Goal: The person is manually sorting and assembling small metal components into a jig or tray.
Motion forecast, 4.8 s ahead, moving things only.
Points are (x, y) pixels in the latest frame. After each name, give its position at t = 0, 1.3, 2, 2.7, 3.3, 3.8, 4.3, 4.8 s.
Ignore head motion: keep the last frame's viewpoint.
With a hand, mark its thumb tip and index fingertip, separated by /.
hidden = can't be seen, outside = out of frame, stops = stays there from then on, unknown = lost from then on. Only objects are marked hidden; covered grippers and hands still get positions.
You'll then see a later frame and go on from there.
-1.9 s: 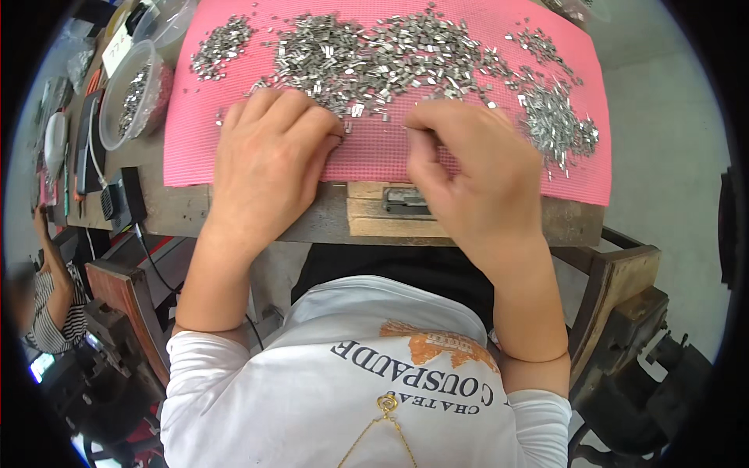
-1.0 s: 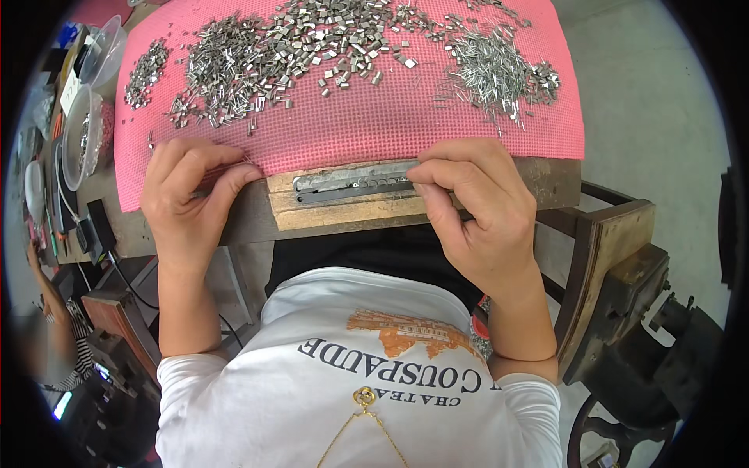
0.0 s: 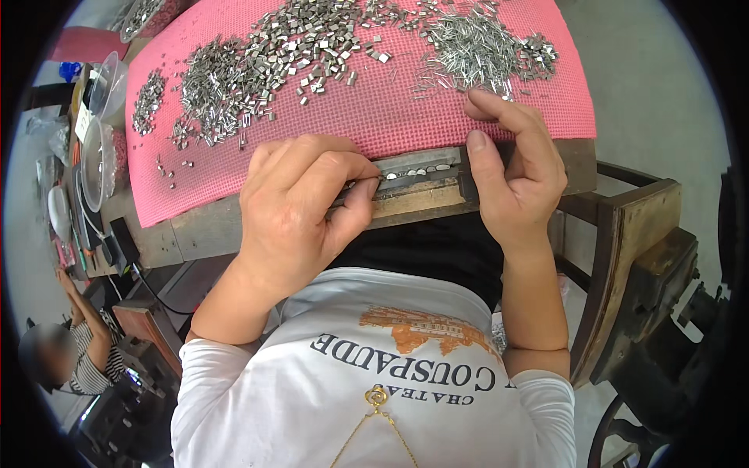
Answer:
left hand: (360, 185)/(363, 178) (224, 152)/(221, 145) (250, 176)/(244, 159) (361, 183)/(365, 175) (378, 181)/(386, 172) (374, 193)/(393, 173) (385, 94)/(390, 82) (369, 92)/(374, 84)
right hand: (474, 134)/(473, 94) (526, 131)/(536, 109) (491, 123)/(498, 116) (527, 130)/(530, 132) (425, 180)/(430, 170) (417, 183)/(421, 166) (481, 164)/(485, 141) (505, 127)/(508, 112)

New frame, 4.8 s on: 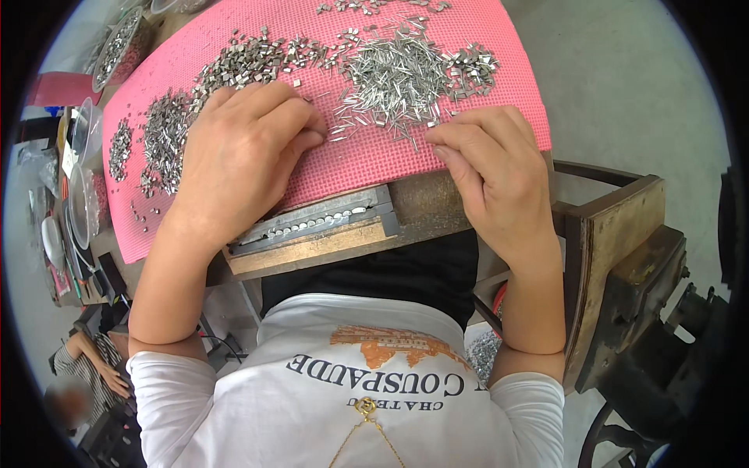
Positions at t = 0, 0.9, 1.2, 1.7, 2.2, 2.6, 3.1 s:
metal assembly jig: (312, 223) (312, 223) (312, 223) (312, 223) (342, 215) stops
thin metal pin: (431, 143) (446, 159) (434, 163) hidden hidden hidden hidden
left hand: (301, 135)/(304, 127) (305, 215)/(309, 203) (314, 218)/(317, 211) (319, 221)/(327, 213) (315, 240)/(322, 204) unknown
right hand: (442, 153)/(440, 138) (442, 168)/(449, 156) (437, 168)/(438, 154) (432, 174)/(412, 161) (373, 210)/(351, 194) (376, 217)/(348, 190) (357, 242)/(335, 216)

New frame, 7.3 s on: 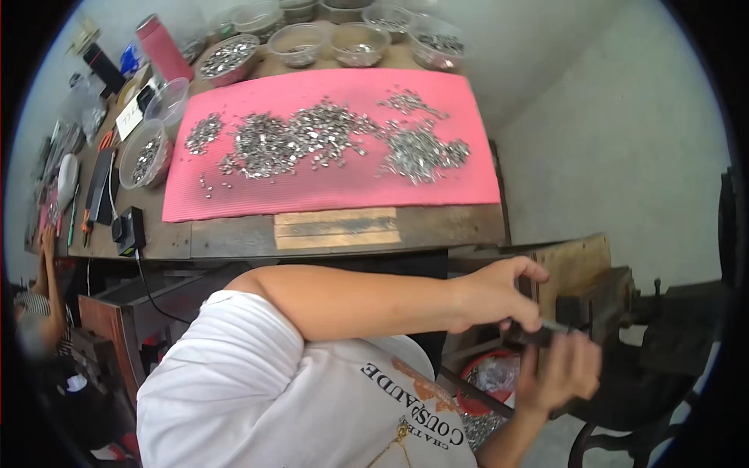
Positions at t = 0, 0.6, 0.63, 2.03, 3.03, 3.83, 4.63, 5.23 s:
metal assembly jig: (548, 330) (390, 220) (387, 220) (359, 205) stops
left hand: (536, 329)/(543, 285) (363, 238)/(383, 203) (358, 237)/(379, 203) (328, 212)/(347, 175) (311, 204)/(312, 153) (335, 136)/(340, 123) (366, 106)/(364, 100) (364, 106)/(356, 103)
right hand: (546, 354)/(574, 350) (427, 217)/(417, 206) (433, 212)/(413, 204) (391, 225)/(396, 210) (462, 30)/(467, 34) (439, 112)/(439, 109) (451, 107)/(453, 107) (456, 102)/(453, 105)

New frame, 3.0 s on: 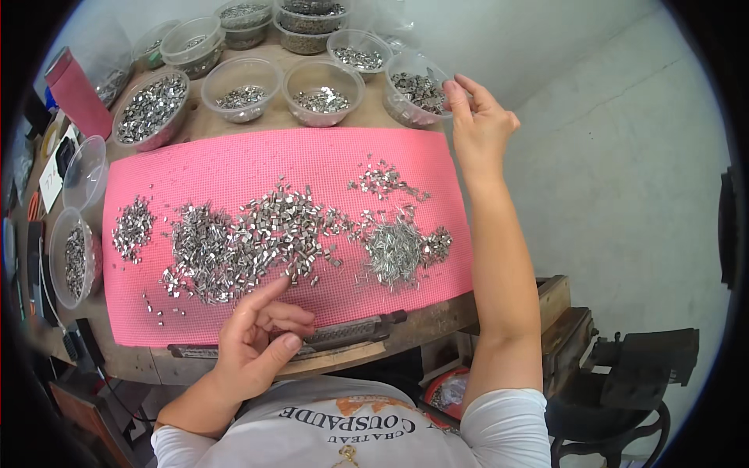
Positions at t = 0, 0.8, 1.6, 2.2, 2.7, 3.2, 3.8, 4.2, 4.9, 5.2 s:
small metal link: hidden hidden (417, 192) (434, 193) (443, 236) (405, 314) hidden hidden hidden hidden
left hand: (295, 342)/(279, 275) (308, 261)/(311, 240) (328, 183)/(324, 171) (325, 180)/(313, 173) (313, 182)/(318, 171) (332, 313)/(340, 306) (347, 332)/(354, 325) (345, 326)/(348, 315) (336, 177)/(326, 172) (332, 175)/(327, 168)
right hand: (454, 86)/(456, 88) (412, 182)/(412, 178) (429, 181)/(430, 178) (441, 185)/(436, 187) (450, 232)/(443, 227) (410, 312)/(412, 305) (371, 328)/(373, 320) (378, 328)/(379, 313) (389, 192)/(389, 186) (395, 191)/(392, 184)

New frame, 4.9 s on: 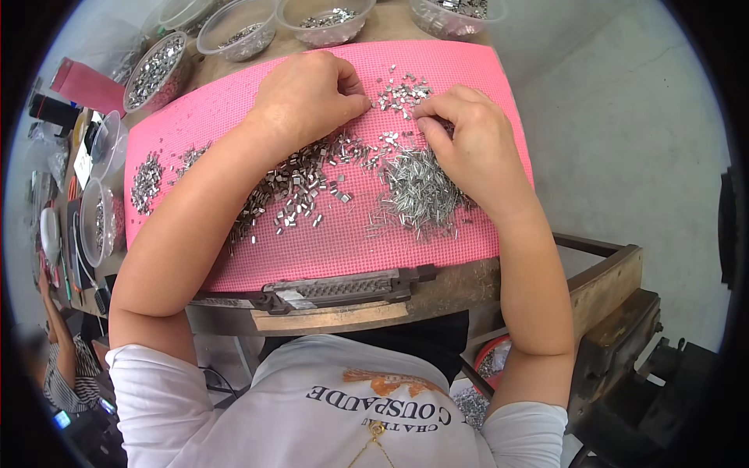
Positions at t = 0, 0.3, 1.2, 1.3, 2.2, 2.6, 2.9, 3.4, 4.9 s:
metal assembly jig: (343, 289) (343, 289) (343, 289) (343, 289) (343, 289) (343, 289) (343, 289) (329, 287) (267, 311)
left hand: (357, 104)/(348, 100) (351, 102)/(348, 96) (358, 108)/(350, 103) (365, 108)/(358, 103) (351, 297)/(354, 290) (357, 290)/(359, 283) (357, 292)/(363, 280) (257, 306)/(255, 285) (215, 257)/(203, 223)
right hand: (423, 118)/(424, 111) (430, 117)/(427, 109) (428, 114)/(430, 110) (434, 118)/(438, 117) (384, 292)/(381, 280) (388, 287)/(382, 280) (395, 285)/(393, 273) (409, 301)/(404, 264) (358, 310)/(343, 258)

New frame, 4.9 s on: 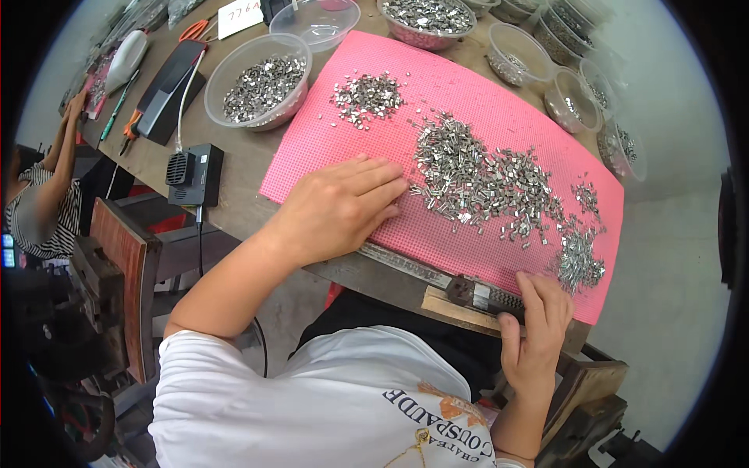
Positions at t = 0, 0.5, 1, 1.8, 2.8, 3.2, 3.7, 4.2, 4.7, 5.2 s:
left hand: (387, 213)/(406, 177) (330, 191)/(338, 165) (322, 183)/(325, 157) (319, 200)/(322, 180) (328, 196)/(323, 186) (326, 197)/(325, 182) (327, 196)/(327, 184) (326, 195)/(324, 184) (324, 194)/(330, 179) (329, 200)/(330, 192)
right hand: (500, 317)/(523, 276) (477, 296)/(483, 259) (433, 214)/(427, 205) (426, 180)/(426, 179) (420, 175)/(416, 171) (416, 184)/(416, 174) (417, 176)/(411, 170) (423, 175)/(412, 169) (412, 173)/(405, 171) (511, 252)/(513, 243)

